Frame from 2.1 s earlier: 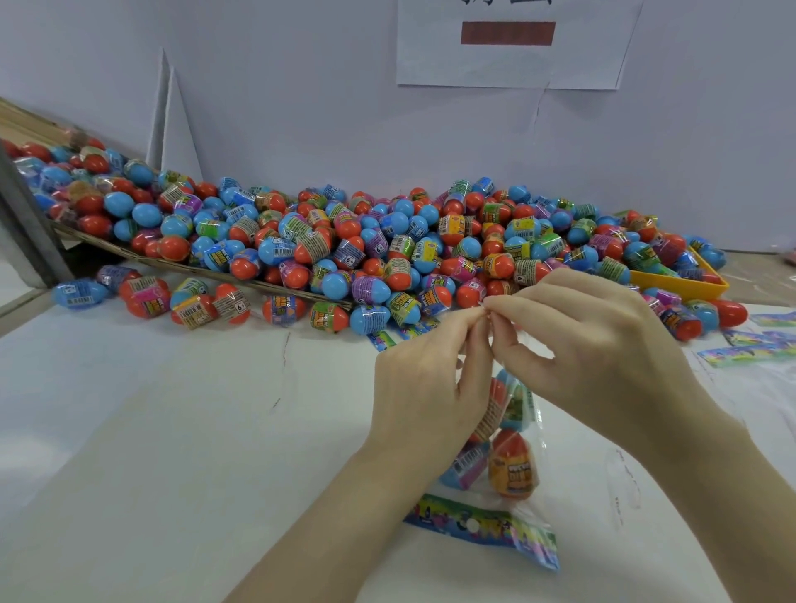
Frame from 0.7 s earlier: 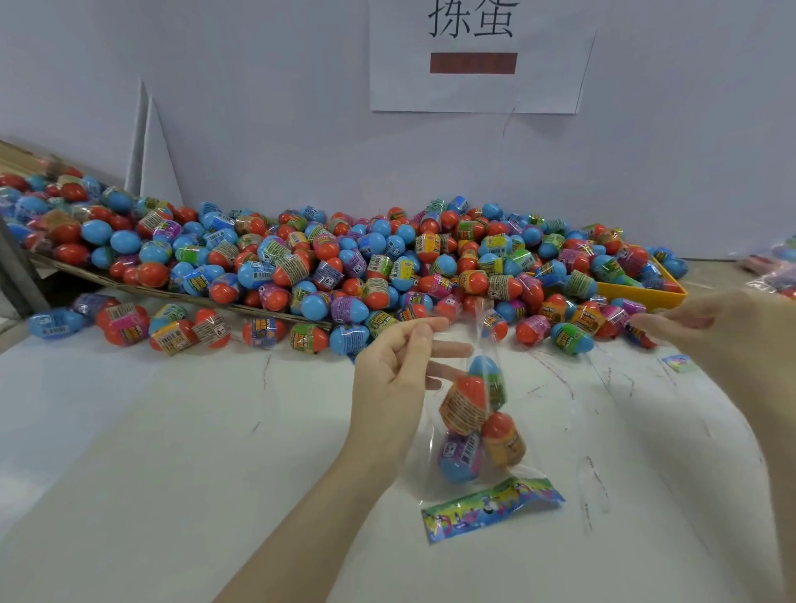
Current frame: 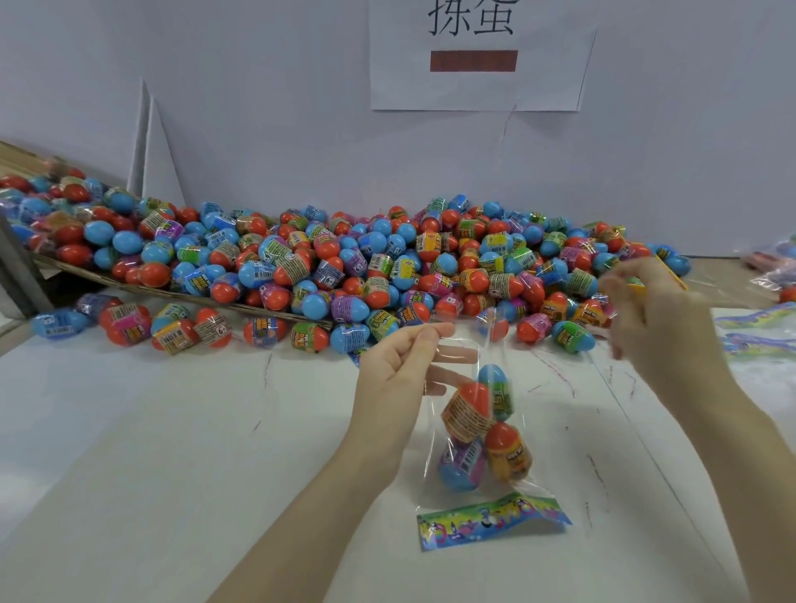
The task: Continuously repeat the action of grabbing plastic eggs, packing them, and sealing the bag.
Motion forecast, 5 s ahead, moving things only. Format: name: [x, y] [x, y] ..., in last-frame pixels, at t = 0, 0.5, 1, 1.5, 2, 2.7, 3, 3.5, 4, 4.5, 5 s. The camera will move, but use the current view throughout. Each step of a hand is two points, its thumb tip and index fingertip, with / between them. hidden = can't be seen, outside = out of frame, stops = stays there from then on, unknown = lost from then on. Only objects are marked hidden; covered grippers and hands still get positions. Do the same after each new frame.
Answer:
clear bag of four plastic eggs: [481, 435] [484, 438] [468, 433] [467, 412] [459, 405] [462, 398] [457, 397] [461, 418] [457, 444] [456, 449] [457, 453]
left hand: [434, 326]/[464, 331] [436, 326]/[464, 328] [449, 320]/[455, 321] [437, 330]/[454, 352] [450, 320]/[445, 336] [430, 326]/[446, 333] [415, 326]/[434, 330] [405, 353]/[411, 333] [389, 386]/[392, 369] [383, 388]/[397, 375] [412, 398]/[407, 373]
right hand: [598, 295]/[591, 294] [562, 326]/[532, 290] [496, 360]/[479, 310] [505, 360]/[482, 349] [452, 371]/[449, 351] [478, 348]/[448, 342] [482, 340]/[453, 344] [495, 361]/[474, 342] [489, 367]/[491, 377] [491, 374]/[492, 381] [485, 378]/[487, 384]

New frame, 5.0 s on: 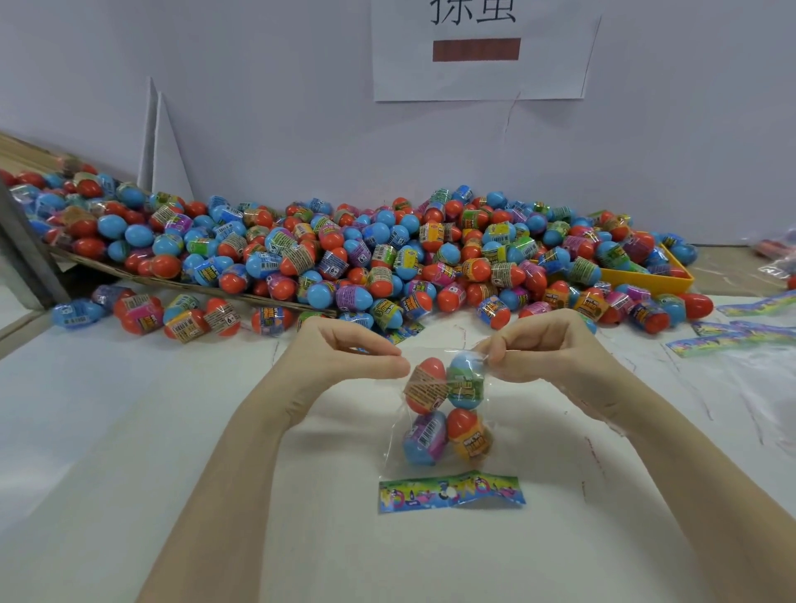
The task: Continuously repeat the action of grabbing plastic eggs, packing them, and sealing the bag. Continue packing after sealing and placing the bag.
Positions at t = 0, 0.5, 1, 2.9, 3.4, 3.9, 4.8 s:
clear bag of four plastic eggs: [448, 423] [444, 417] [447, 414] outside stops
clear plastic bag with colorful header: hidden hidden hidden [770, 361] [770, 361] [770, 361] [727, 388]
left hand: [412, 381]/[408, 358] [406, 383]/[411, 351] [452, 393]/[448, 372] [408, 285]/[425, 325] [515, 378]/[530, 388] [470, 334]/[484, 341] [433, 313]/[434, 314]
right hand: [485, 364]/[485, 368] [468, 373]/[487, 351] [452, 397]/[448, 327] [685, 236]/[613, 256] unknown

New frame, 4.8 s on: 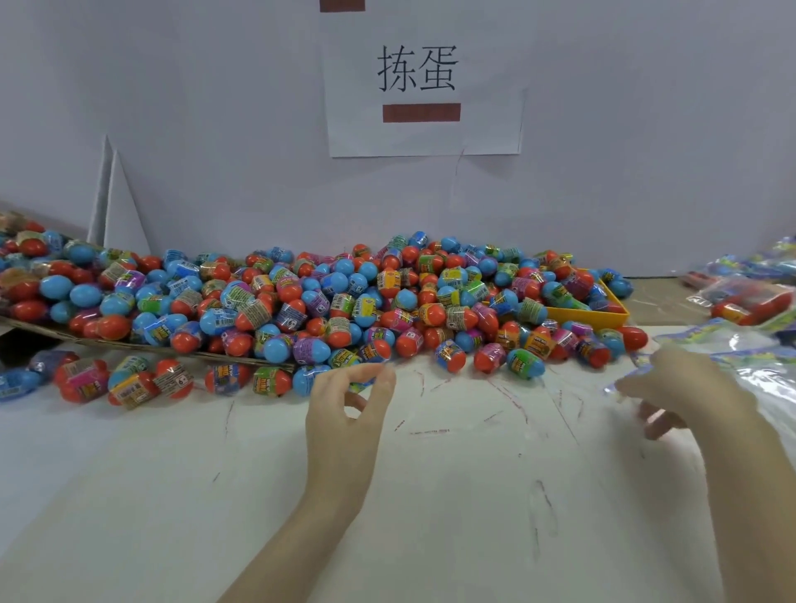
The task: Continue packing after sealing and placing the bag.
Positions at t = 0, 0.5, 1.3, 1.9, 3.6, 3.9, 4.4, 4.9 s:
clear plastic bag with colorful header: [665, 416] [673, 426] [652, 434] [646, 342] outside [664, 240] [558, 244] [434, 327]
left hand: [386, 365]/[387, 367] [410, 389]/[415, 394] [416, 400]/[425, 399] [419, 395]/[425, 403] [571, 331]/[570, 324] [552, 405]/[576, 314] [538, 331]/[532, 322] [418, 304]/[430, 299]
right hand: [632, 375]/[651, 352] [699, 441]/[736, 444] [606, 403]/[612, 383] [572, 338]/[607, 283] outside [705, 205]/[749, 161] [612, 224]/[617, 200] [461, 381]/[442, 289]

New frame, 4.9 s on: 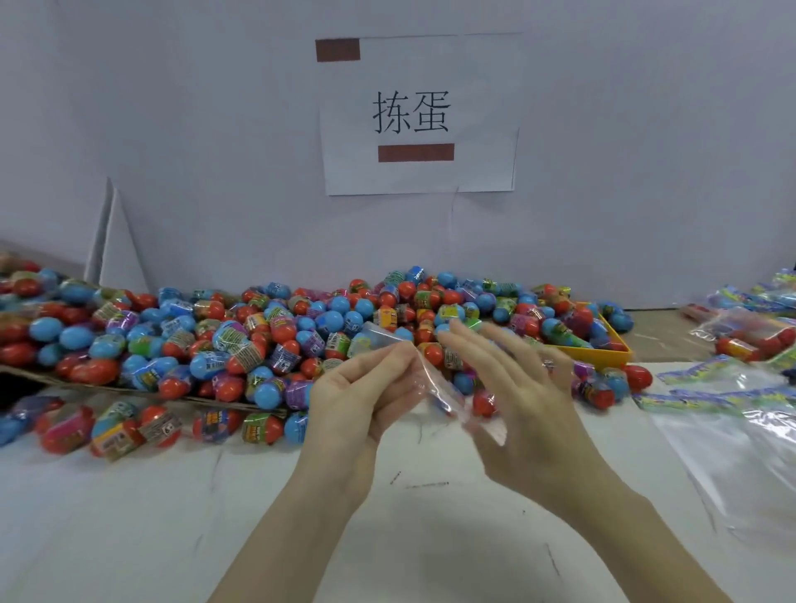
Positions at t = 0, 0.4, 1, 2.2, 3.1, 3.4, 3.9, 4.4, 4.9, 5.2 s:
clear plastic bag with colorful header: [429, 379] [445, 424] [436, 443] [413, 506] [439, 502] [457, 501] [468, 512] [455, 514] [453, 523] [442, 540]
red egg with blue label: [449, 399] [449, 399] [449, 399] [449, 399] [480, 365] [473, 383] [456, 405] [453, 426] [445, 442] [430, 495]
left hand: [412, 355]/[425, 349] [380, 321]/[379, 336] [435, 413]/[405, 415] [428, 442]/[429, 446] [450, 438]/[439, 407] [464, 455]/[460, 413] [477, 457]/[476, 422] [483, 452]/[480, 417] [484, 447]/[485, 421] [468, 435]/[467, 445]
right hand: [459, 429]/[437, 335] [465, 389]/[459, 386] [454, 375]/[473, 329] [454, 377]/[435, 362] [477, 407]/[464, 344] [444, 405]/[468, 367] [437, 423]/[442, 374] [444, 435]/[433, 398] [442, 429]/[437, 417] [429, 448]/[419, 449]

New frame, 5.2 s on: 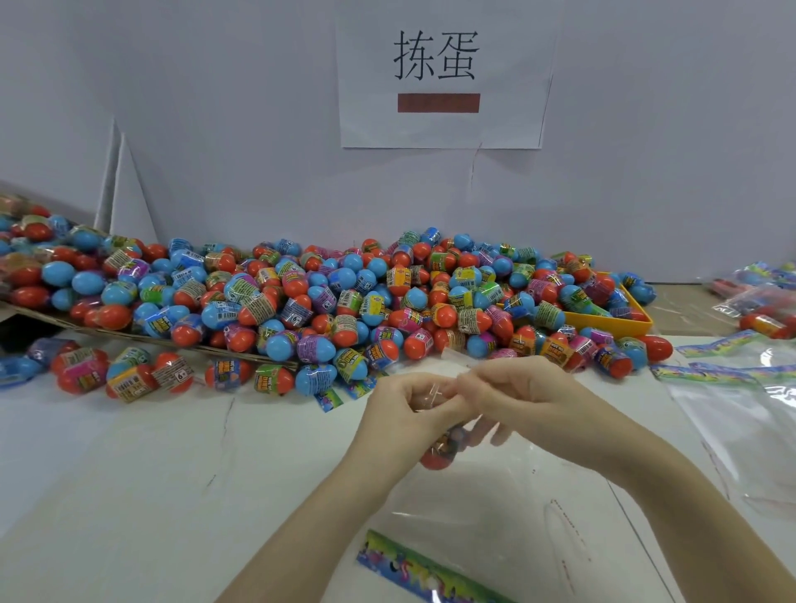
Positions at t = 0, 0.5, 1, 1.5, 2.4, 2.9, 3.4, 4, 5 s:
clear plastic bag with colorful header: [454, 491] [473, 464] [445, 417] [449, 417] [470, 450] [468, 461] [467, 462] [463, 471] [453, 451]
red egg with blue label: [443, 448] [450, 419] [413, 428] [418, 426] [443, 459] [443, 466] [445, 473] [438, 473] [437, 437]
blue egg with green label: hidden hidden [541, 372] [557, 343] [493, 369] [486, 388] [490, 411] [478, 431] [482, 460]
left hand: [484, 392]/[482, 402] [491, 391]/[497, 425] [449, 365]/[454, 391] [468, 427]/[454, 385] [499, 398]/[500, 396] [497, 402]/[504, 399] [460, 366]/[491, 386] [462, 375]/[489, 379] [479, 458]/[466, 409]
right hand: [445, 401]/[433, 403] [453, 430]/[447, 404] [544, 322]/[545, 314] [532, 341]/[551, 314] [488, 362]/[482, 362] [479, 372]/[472, 377] [460, 464]/[471, 404] [469, 476]/[465, 416] [455, 445]/[473, 440]

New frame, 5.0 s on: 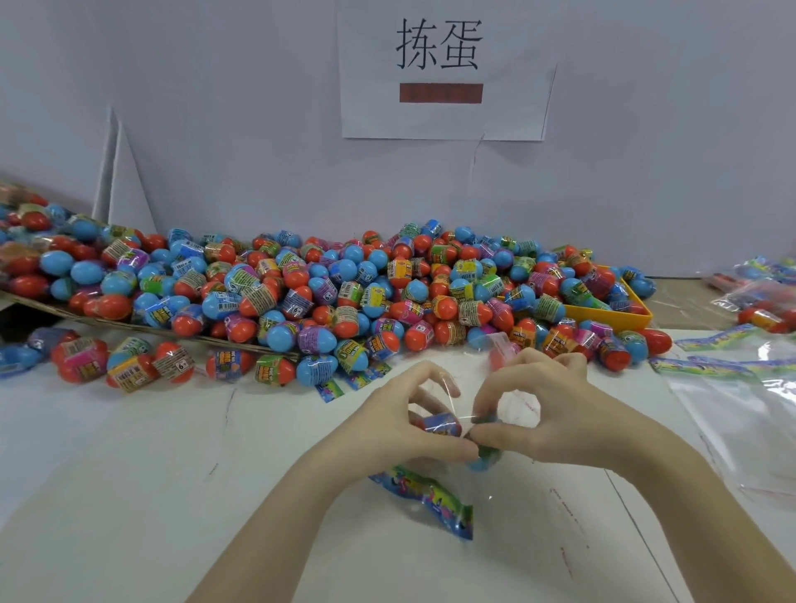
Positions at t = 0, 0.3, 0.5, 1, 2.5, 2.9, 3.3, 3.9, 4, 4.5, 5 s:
clear plastic bag with colorful header: [454, 441] [454, 416] [458, 425] [445, 405] [494, 426] [491, 426] [491, 423] [489, 429] [489, 429] [490, 433] [478, 430]
red egg with blue label: [438, 428] [436, 398] [448, 408] [424, 427] [471, 450] [470, 451] [468, 451] [468, 456] [469, 456] [470, 464] [459, 460]
blue egg with green label: [483, 450] [476, 432] [489, 435] [467, 413] [513, 451] [513, 452] [511, 453] [511, 455] [511, 455] [514, 456] [506, 447]
red egg with pink label: [507, 356] [507, 356] [507, 356] [507, 356] [504, 344] [520, 327] [547, 321] [508, 347] [502, 354] [482, 380] [453, 397]
left hand: [480, 448]/[467, 399] [478, 406]/[445, 380] [492, 425]/[480, 396] [475, 406]/[457, 382] [531, 441]/[510, 405] [530, 443]/[511, 405] [531, 443]/[508, 401] [534, 450]/[509, 402] [535, 452]/[509, 402] [534, 446]/[510, 403] [511, 412]/[498, 405]
right hand: [456, 435]/[474, 430] [471, 381]/[478, 402] [479, 364]/[480, 381] [524, 331]/[521, 314] [475, 378]/[487, 315] [493, 357]/[499, 284] [546, 362]/[562, 245] [503, 372]/[484, 333] [499, 378]/[476, 338] [478, 380]/[480, 351] [553, 280]/[531, 279]

